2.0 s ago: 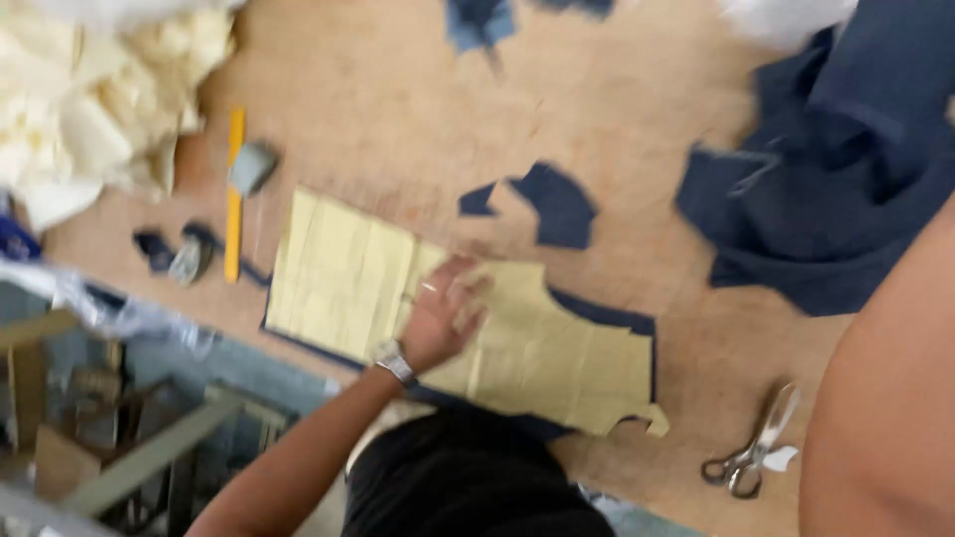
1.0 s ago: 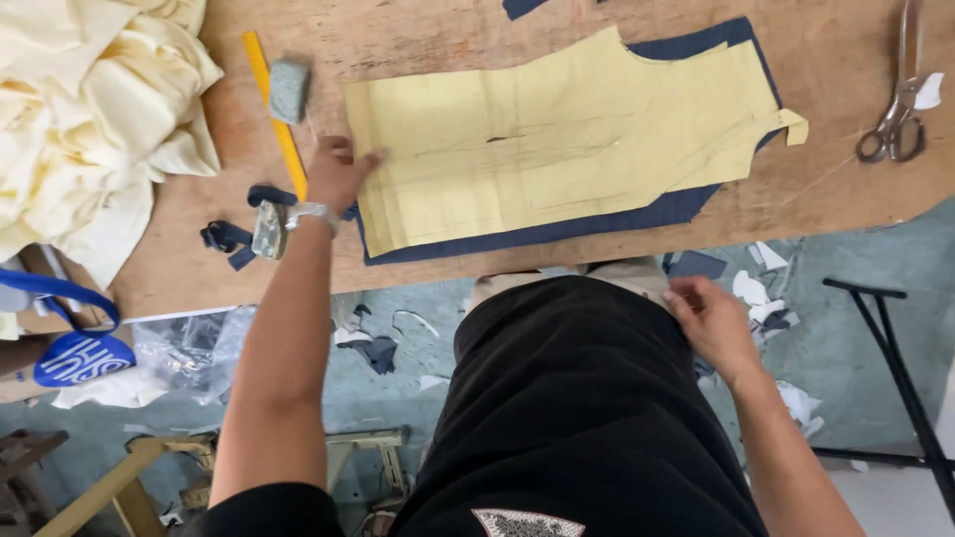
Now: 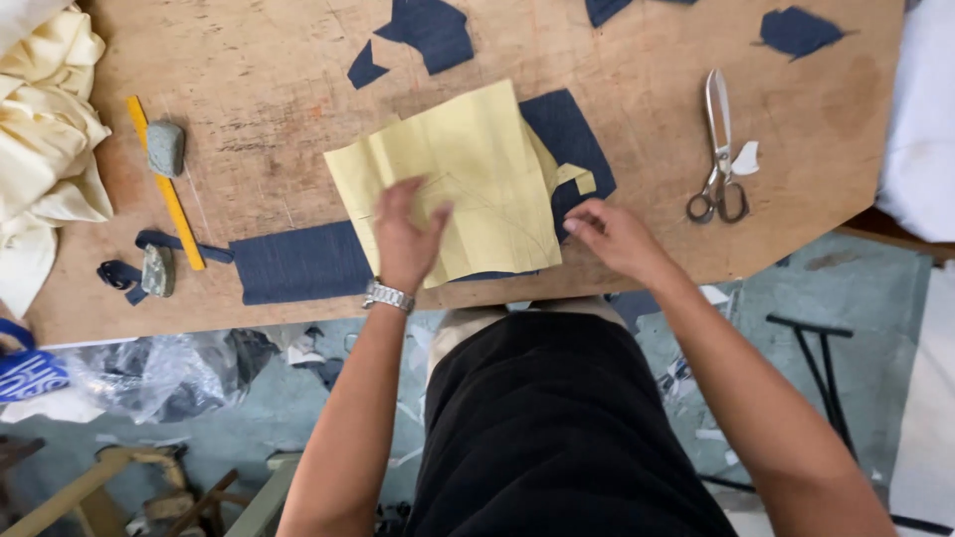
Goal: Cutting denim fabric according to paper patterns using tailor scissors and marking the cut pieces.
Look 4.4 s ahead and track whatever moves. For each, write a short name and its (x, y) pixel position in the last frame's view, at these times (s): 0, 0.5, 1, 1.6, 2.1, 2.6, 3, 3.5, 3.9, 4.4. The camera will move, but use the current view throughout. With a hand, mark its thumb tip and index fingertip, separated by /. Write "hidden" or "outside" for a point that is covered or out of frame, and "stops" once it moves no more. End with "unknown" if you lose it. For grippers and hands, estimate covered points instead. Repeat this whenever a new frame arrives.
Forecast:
yellow paper pattern: (455, 186) (443, 176) (279, 86) stops
L-shaped cut denim piece: (321, 261) (321, 261) (453, 236) (479, 237) (464, 236) (497, 195) (513, 198) (523, 175) (546, 180) (421, 56)
large denim remnant: (612, 9) (612, 9) (612, 9) (612, 9) (612, 9) (612, 9) (612, 9) (612, 9) (612, 9) outside
left hand: (443, 206)/(418, 176) (353, 148)/(331, 139) (321, 251)/(286, 222) (299, 300)/(272, 292) (275, 288)/(250, 287) (442, 264)/(411, 219) (429, 255)/(387, 244) (507, 217)/(471, 201) (536, 205)/(520, 193) (419, 88)/(420, 74)
right hand: (568, 225)/(566, 218) (587, 286)/(595, 280) (508, 270)/(511, 243) (553, 268)/(572, 272) (538, 260)/(560, 273) (585, 235)/(590, 242) (616, 196)/(619, 192) (650, 215)/(652, 212) (622, 168)/(620, 167) outside

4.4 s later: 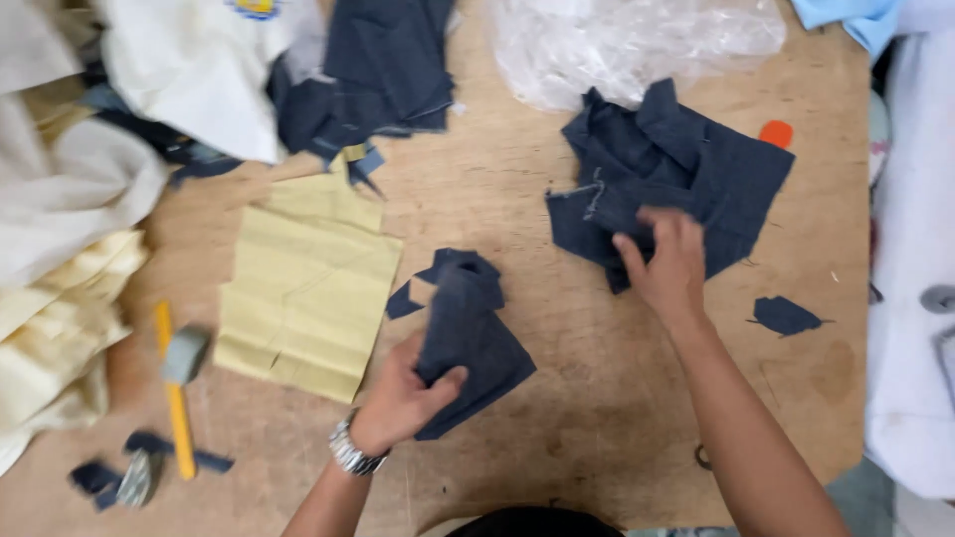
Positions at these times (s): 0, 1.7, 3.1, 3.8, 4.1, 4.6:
yellow paper pattern: (309, 291) (309, 291) (315, 293) (292, 381) (208, 422) (216, 431)
L-shaped cut denim piece: (470, 358) (492, 402) hidden hidden hidden hidden
large denim remnant: (664, 179) hidden (563, 331) (498, 426) (498, 426) (580, 385)
small curved denim scrap: (470, 268) (470, 268) (470, 268) (465, 172) (463, 232) (463, 232)
tiny pointed denim scrap: hidden (436, 274) (436, 274) (459, 137) hidden hidden
left hand: (460, 369)/(461, 351) (453, 421)/(449, 405) (384, 384)/(336, 348) (225, 515)/(208, 500) outside/(66, 528) (157, 532)/outside

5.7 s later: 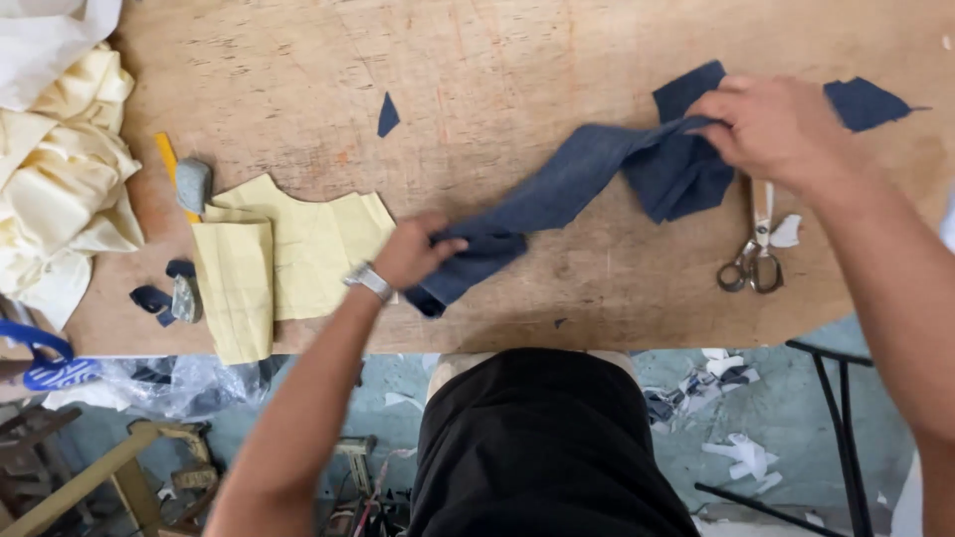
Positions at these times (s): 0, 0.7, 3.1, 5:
large denim remnant: (560, 186) (476, 174) (481, 337) hidden
medium angular denim offcut: (683, 157) (707, 177) stops
left hand: (463, 242)/(446, 238) (507, 227)/(524, 205) (304, 53)/(282, 33) unknown
right hand: (698, 130)/(683, 124) (634, 255)/(654, 227) (865, 330)/(850, 342) (740, 294)/(767, 284)

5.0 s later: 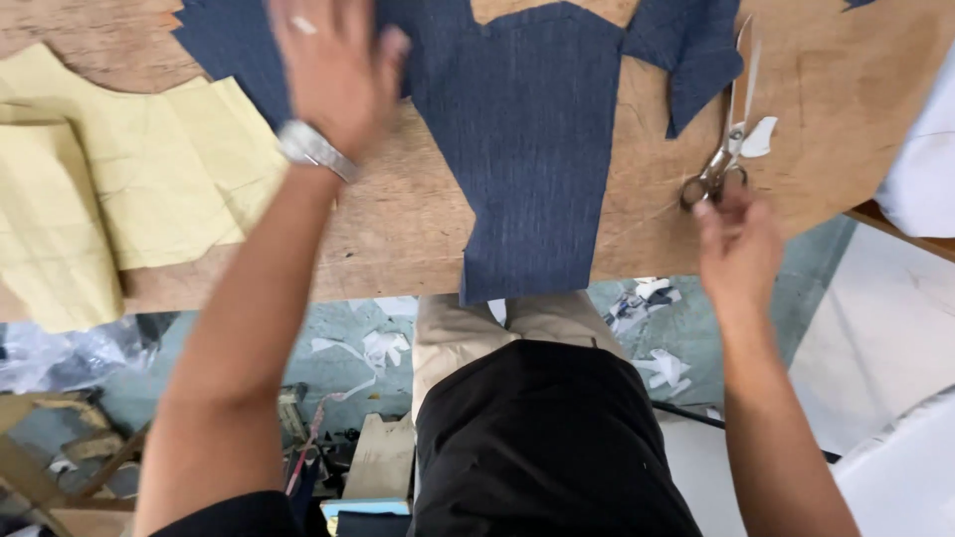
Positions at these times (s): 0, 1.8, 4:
large denim remnant: hidden (525, 126) outside
right hand: (697, 208)/(726, 196) (584, 110)/(611, 34) (530, 218)/(577, 168)

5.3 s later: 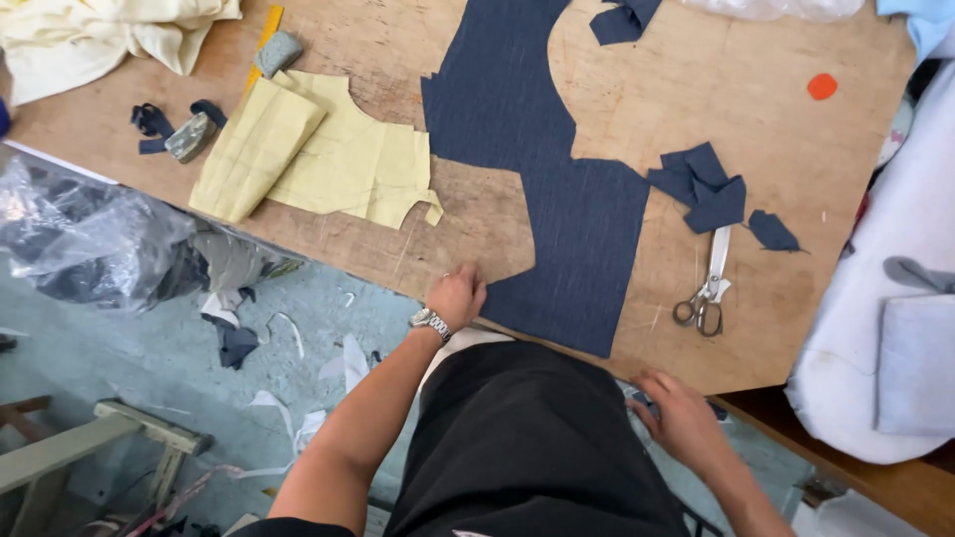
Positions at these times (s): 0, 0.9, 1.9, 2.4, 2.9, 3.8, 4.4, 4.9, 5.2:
yellow paper pattern: (313, 152) (313, 152) (313, 152) (321, 143) (469, 215) (473, 227) (472, 219) (445, 210) (472, 215)
large denim remnant: (537, 157) (550, 201) (561, 202) (582, 213) stops
left hand: (487, 286)/(477, 280) (468, 301)/(461, 280) (537, 271)/(541, 229) (409, 201)/(401, 202) (470, 255)/(478, 220) (452, 248)/(457, 211) (519, 283)/(531, 246) (473, 230)/(505, 241) (511, 280)/(526, 249)
right hand: (628, 402)/(633, 380) (583, 356)/(596, 336) (588, 224)/(613, 179) (522, 267)/(529, 250) (571, 290)/(584, 293) (589, 310)/(595, 314) (597, 300)/(601, 307) (480, 292)/(484, 290) (579, 296)/(582, 306)

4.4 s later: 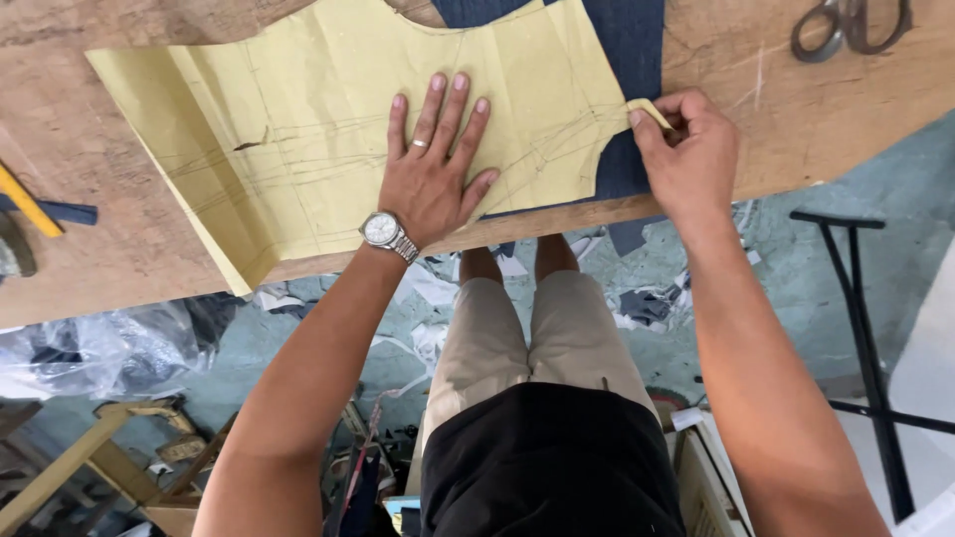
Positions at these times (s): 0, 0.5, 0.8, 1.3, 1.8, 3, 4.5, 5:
yellow paper pattern: (366, 134) (318, 151) (359, 138) (363, 120) (359, 108) (356, 105) (357, 114) (351, 107)
left hand: (503, 170)/(487, 98) (397, 122)/(446, 114) (490, 171)/(484, 107) (503, 166)/(493, 92) (504, 154)/(492, 75) (485, 164)/(490, 102) (515, 152)/(508, 69) (513, 152)/(513, 72)
right hand: (638, 112)/(649, 118) (444, 261)/(447, 256) (606, 146)/(618, 159) (646, 104)/(663, 110) (654, 87)/(693, 52) (628, 102)/(649, 99) (547, 151)/(561, 87) (641, 97)/(642, 80)

